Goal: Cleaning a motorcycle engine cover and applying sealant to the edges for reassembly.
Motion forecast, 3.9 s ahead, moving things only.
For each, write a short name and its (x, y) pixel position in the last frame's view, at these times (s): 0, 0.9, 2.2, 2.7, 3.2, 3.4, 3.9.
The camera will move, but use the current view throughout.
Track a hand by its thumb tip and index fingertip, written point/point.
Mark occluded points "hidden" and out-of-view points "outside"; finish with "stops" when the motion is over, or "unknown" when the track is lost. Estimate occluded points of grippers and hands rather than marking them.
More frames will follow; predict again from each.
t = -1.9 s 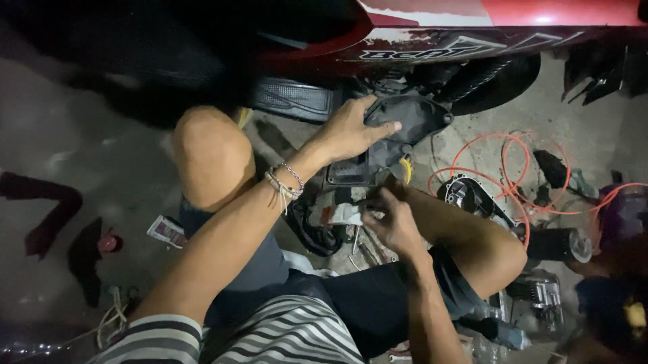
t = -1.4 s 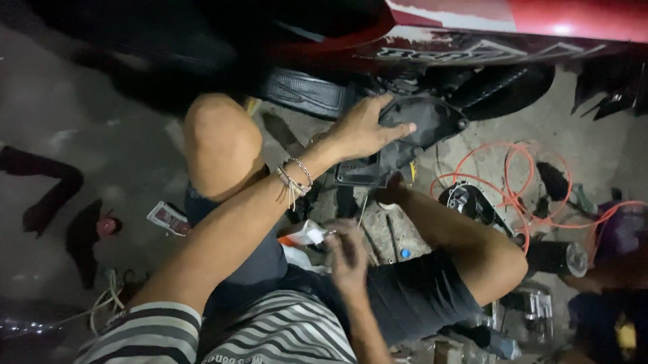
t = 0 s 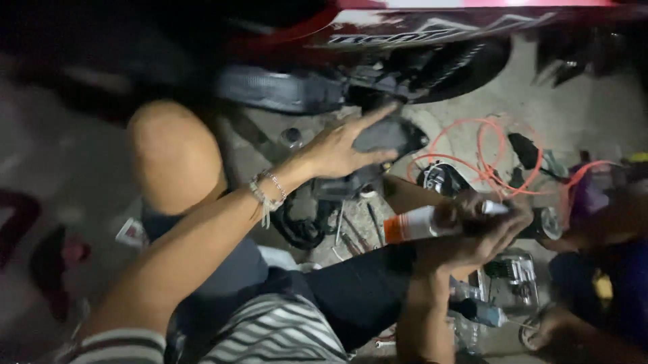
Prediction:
black plastic engine cover: (377, 147) (384, 158) (362, 175) (375, 154) (381, 152) (383, 152) (375, 147)
small white and orange carton: (413, 224) (383, 180) (363, 192) (381, 172) (388, 172) (391, 173) (387, 167)
left hand: (393, 157)/(389, 107) (359, 198)/(370, 171) (352, 205)/(353, 188) (359, 190)/(353, 172) (353, 182)/(369, 165) (361, 184)/(371, 166) (355, 187)/(351, 164)
right hand: (510, 216)/(485, 201) (431, 193)/(420, 177) (371, 203)/(376, 193) (419, 159)/(436, 153) (431, 178)/(474, 143) (429, 177)/(467, 145) (376, 189)/(399, 157)

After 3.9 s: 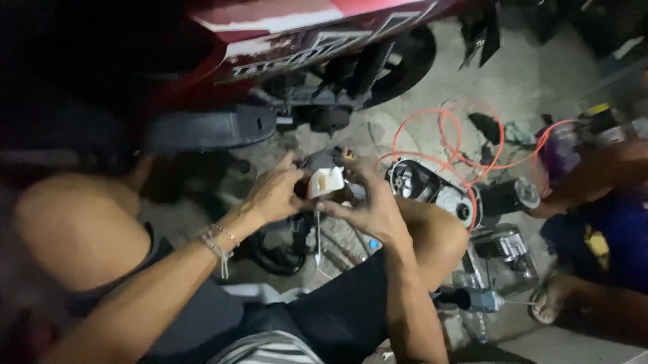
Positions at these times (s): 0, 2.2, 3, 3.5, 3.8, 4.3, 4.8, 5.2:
black plastic engine cover: (322, 162) (289, 150) (288, 160) (296, 166) (297, 161) (297, 156) stops
small white and orange carton: (326, 183) (280, 235) stops
small white glue bottle: hidden (338, 191) (432, 110) (432, 85) (434, 86) (427, 86) (352, 151) (347, 150)
left hand: (311, 206)/(303, 183) (268, 141)/(267, 102) (277, 144)/(260, 112) (282, 151)/(269, 117) (281, 148)/(267, 114) (278, 141)/(266, 109) (276, 128)/(283, 119) (274, 127)/(282, 121)
right hand: (320, 206)/(337, 170) (333, 198)/(340, 179) (448, 94)/(421, 106) (453, 69)/(423, 78) (456, 72)/(426, 81) (443, 71)/(418, 80) (356, 139)/(355, 146) (331, 151)/(337, 142)

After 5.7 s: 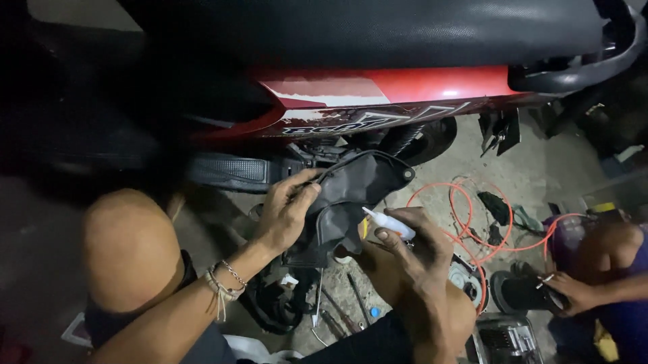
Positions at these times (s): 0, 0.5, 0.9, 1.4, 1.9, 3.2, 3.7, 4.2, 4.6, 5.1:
black plastic engine cover: (344, 205) (342, 199) (341, 201) (341, 204) (340, 208) (338, 208) (341, 212) (336, 241) (337, 230) (330, 235)
small white glue bottle: (393, 224) (368, 226) (365, 229) (360, 229) (383, 223) (414, 209) (387, 206) (372, 207) (374, 206) (366, 212)
left hand: (314, 189)/(324, 175) (316, 191)/(324, 176) (317, 190)/(325, 177) (319, 192)/(330, 182) (316, 189)/(322, 177) (320, 187)/(322, 173) (321, 191)/(328, 177) (337, 194)/(333, 183) (319, 204)/(311, 180) (325, 210)/(301, 162)
right hand: (379, 238)/(388, 216) (357, 238)/(361, 216) (350, 241)/(355, 221) (348, 240)/(349, 220) (367, 238)/(372, 215) (421, 202)/(428, 195) (377, 205)/(392, 197) (355, 214)/(365, 203) (359, 215)/(365, 196) (351, 221)/(359, 197)

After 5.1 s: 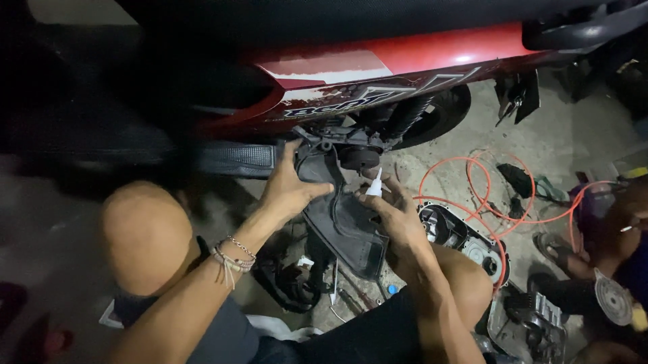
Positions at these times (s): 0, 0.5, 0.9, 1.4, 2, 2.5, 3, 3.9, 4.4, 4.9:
small white glue bottle: (374, 188) (372, 186) (371, 187) (370, 187) (367, 188) (368, 189) (372, 189) (362, 187) (360, 191) (365, 188)
left hand: (333, 189)/(305, 143) (338, 194)/(300, 145) (337, 192)/(300, 148) (326, 185)/(309, 161) (337, 189)/(318, 166) (336, 190)/(321, 170) (329, 186)/(324, 172) (327, 189)/(317, 170) stops
right hand: (359, 199)/(366, 174) (359, 199)/(368, 173) (353, 197)/(361, 169) (357, 198)/(361, 170) (354, 203)/(360, 170) (354, 203)/(361, 169) (356, 202)/(363, 168) (334, 198)/(354, 167) (338, 196)/(347, 168) (345, 197)/(353, 171)

